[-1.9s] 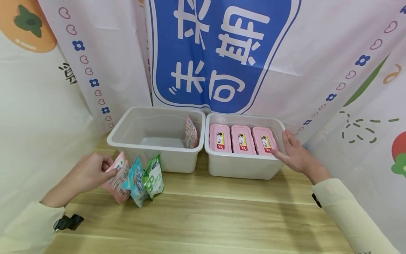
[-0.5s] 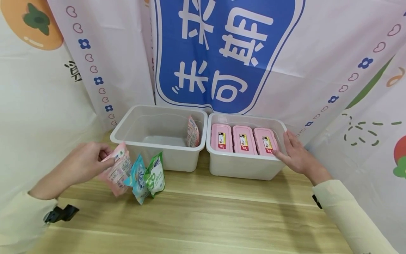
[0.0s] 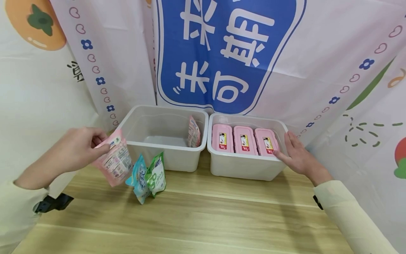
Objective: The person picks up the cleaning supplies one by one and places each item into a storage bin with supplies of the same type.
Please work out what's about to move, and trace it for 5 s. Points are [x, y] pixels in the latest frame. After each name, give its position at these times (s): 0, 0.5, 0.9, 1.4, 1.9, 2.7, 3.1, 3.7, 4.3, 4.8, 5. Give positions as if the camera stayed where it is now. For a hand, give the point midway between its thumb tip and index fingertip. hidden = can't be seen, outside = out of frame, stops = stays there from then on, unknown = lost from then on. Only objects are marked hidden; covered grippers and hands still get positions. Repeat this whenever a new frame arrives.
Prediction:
pink detergent pouch: [114, 159] [112, 141] [113, 129] [113, 117] [120, 109] [133, 115] [139, 120] [141, 126] [140, 130] stops
left hand: [104, 147] [101, 127] [100, 111] [100, 96] [108, 92] [124, 100] [131, 108] [133, 117] [132, 123] [132, 126] [131, 127]

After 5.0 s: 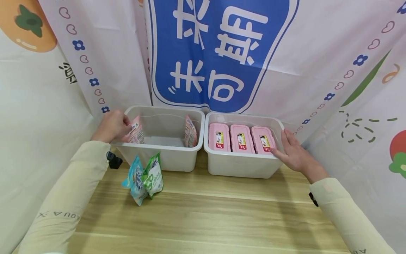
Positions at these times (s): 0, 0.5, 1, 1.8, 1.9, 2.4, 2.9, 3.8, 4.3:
left hand: [126, 128] [125, 129] [125, 130] [123, 128] [122, 127] [117, 130] [122, 140] [125, 170] [126, 176]

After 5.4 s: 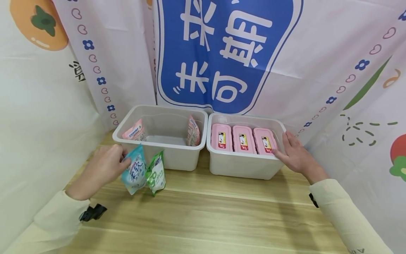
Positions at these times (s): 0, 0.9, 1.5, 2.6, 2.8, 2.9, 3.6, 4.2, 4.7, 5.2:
blue detergent pouch: [134, 170] [130, 144] [131, 120] [146, 120] [147, 124] [147, 126] [151, 132] stops
left hand: [124, 161] [118, 130] [118, 102] [136, 107] [138, 112] [139, 114] [142, 123] [143, 129] [143, 131] [140, 130]

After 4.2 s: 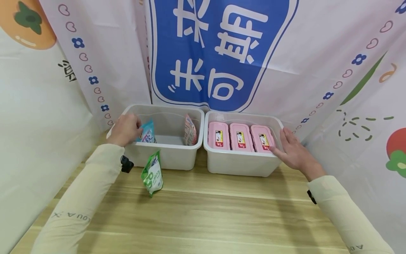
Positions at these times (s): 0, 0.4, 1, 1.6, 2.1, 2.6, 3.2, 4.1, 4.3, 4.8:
left hand: [138, 130] [138, 132] [134, 130] [130, 131] [137, 144] [140, 160] [142, 170] [138, 169] [137, 169] [136, 165]

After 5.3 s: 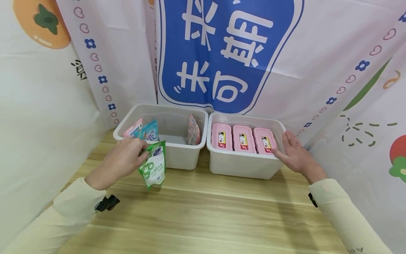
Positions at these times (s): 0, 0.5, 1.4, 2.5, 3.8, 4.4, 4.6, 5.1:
green and white detergent pouch: [154, 164] [153, 154] [160, 126] [163, 111] [170, 127] [170, 131] stops
left hand: [144, 154] [143, 141] [148, 110] [153, 96] [161, 118] [158, 125] [157, 127] [157, 129]

